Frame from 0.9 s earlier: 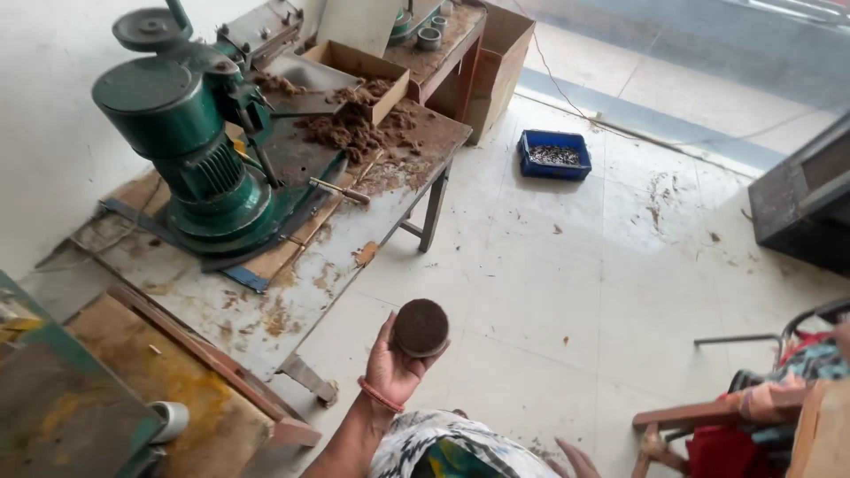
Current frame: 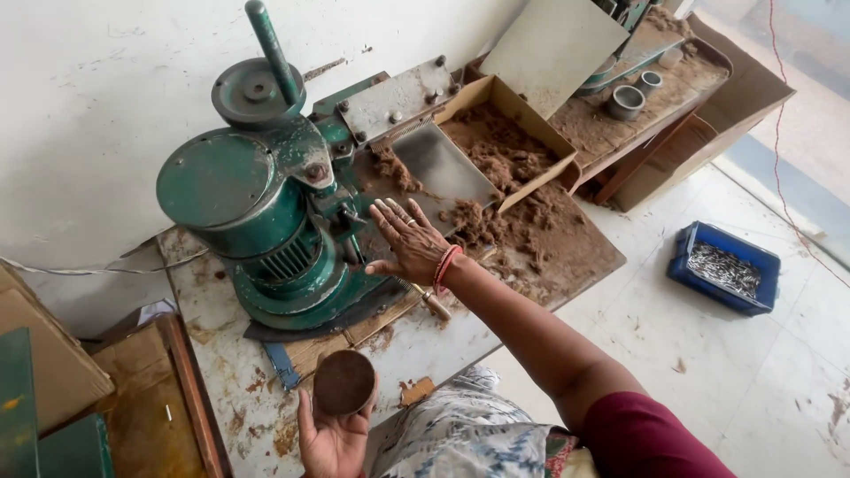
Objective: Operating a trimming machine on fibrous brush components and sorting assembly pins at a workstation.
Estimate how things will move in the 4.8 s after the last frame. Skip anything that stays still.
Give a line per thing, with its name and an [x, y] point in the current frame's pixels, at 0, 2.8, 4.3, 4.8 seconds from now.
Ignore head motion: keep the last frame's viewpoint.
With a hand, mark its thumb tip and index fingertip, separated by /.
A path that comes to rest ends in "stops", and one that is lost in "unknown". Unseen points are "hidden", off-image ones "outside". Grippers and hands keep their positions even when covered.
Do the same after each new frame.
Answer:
round ring-bound bundle of brown bristles: [344, 384] [468, 176] hidden hidden
left hand: [298, 394]/[324, 363] outside [324, 22]/[302, 15] [315, 21]/[294, 16]
right hand: [368, 274]/[372, 207] [458, 188]/[455, 151] unknown

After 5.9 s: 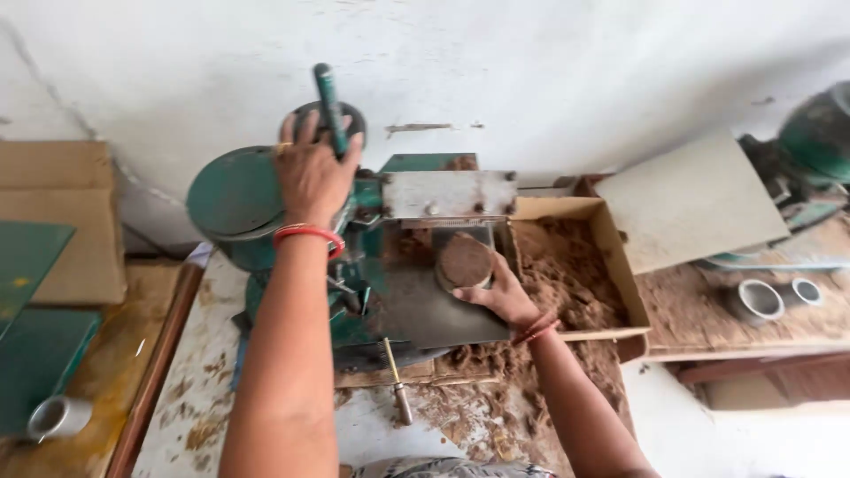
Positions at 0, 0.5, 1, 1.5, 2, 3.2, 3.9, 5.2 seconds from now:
round ring-bound bundle of brown bristles: [464, 263] [452, 252] [448, 239] [454, 264] [449, 240] [451, 235] [457, 248] [455, 243]
right hand: [458, 294]/[469, 244] [444, 278]/[472, 233] [444, 245]/[461, 214] [461, 297]/[469, 242] [447, 255]/[468, 223] [447, 243]/[459, 214] [452, 281]/[472, 231] [452, 266]/[472, 227]

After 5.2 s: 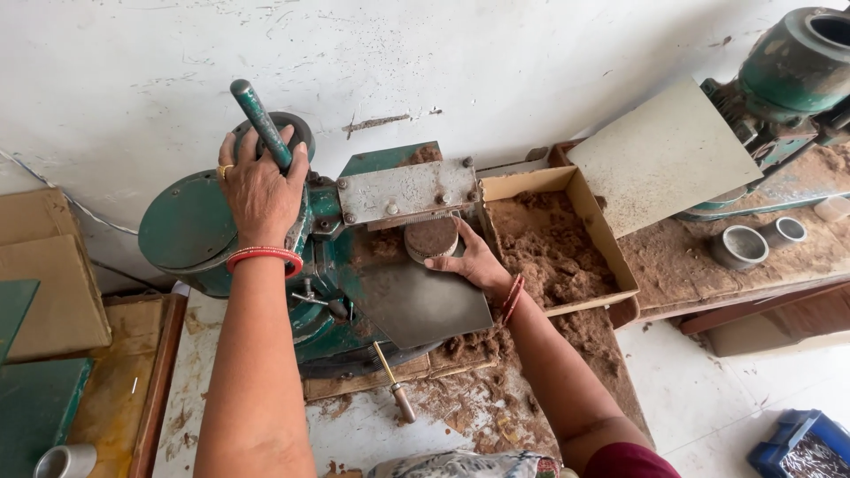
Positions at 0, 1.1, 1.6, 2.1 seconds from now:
right hand: [429, 263]/[447, 217] [431, 263]/[447, 215] [429, 235]/[434, 205] [432, 273]/[445, 219]

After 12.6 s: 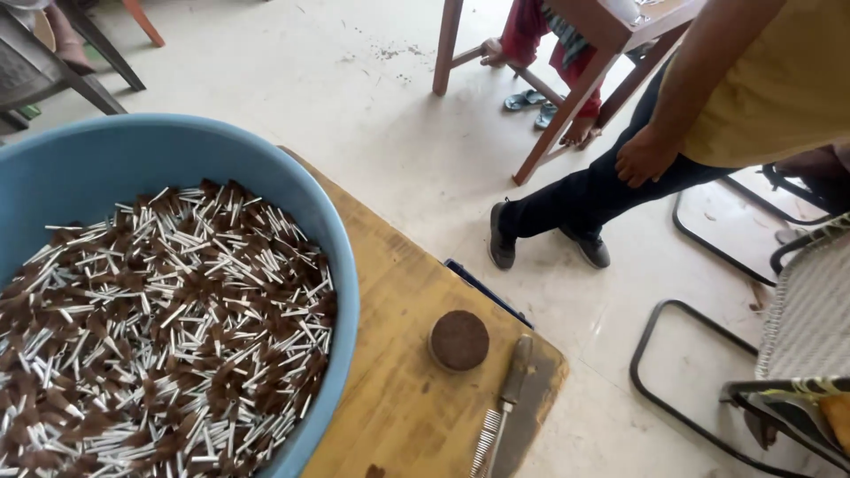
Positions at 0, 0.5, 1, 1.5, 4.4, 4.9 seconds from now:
blue plastic crate of small brush pins: hidden hidden outside outside [622, 404] outside

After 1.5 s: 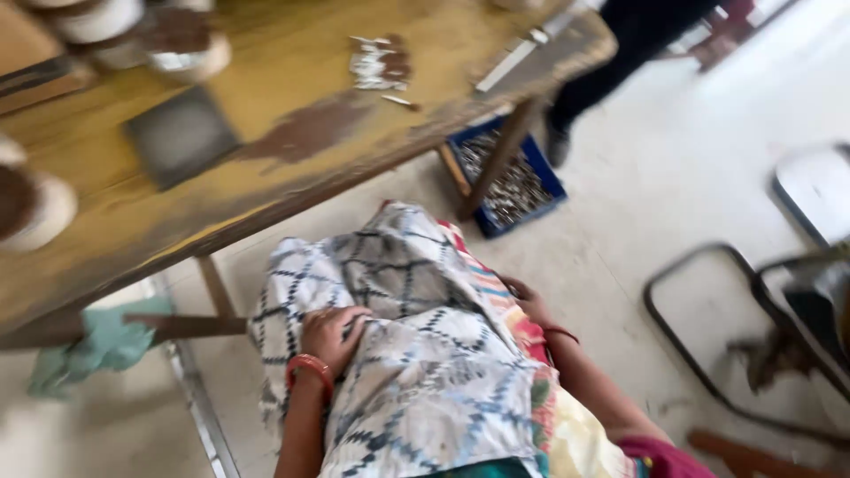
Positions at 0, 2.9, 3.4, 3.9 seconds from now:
blue plastic crate of small brush pins: [506, 177] [582, 230] [512, 269] [224, 431]
left hand: [363, 318]/[367, 312] [493, 220]/[527, 200] [507, 158]/[519, 143] [360, 340]/[339, 330]
right hand: [502, 295]/[499, 275] [562, 318]/[560, 325] unknown

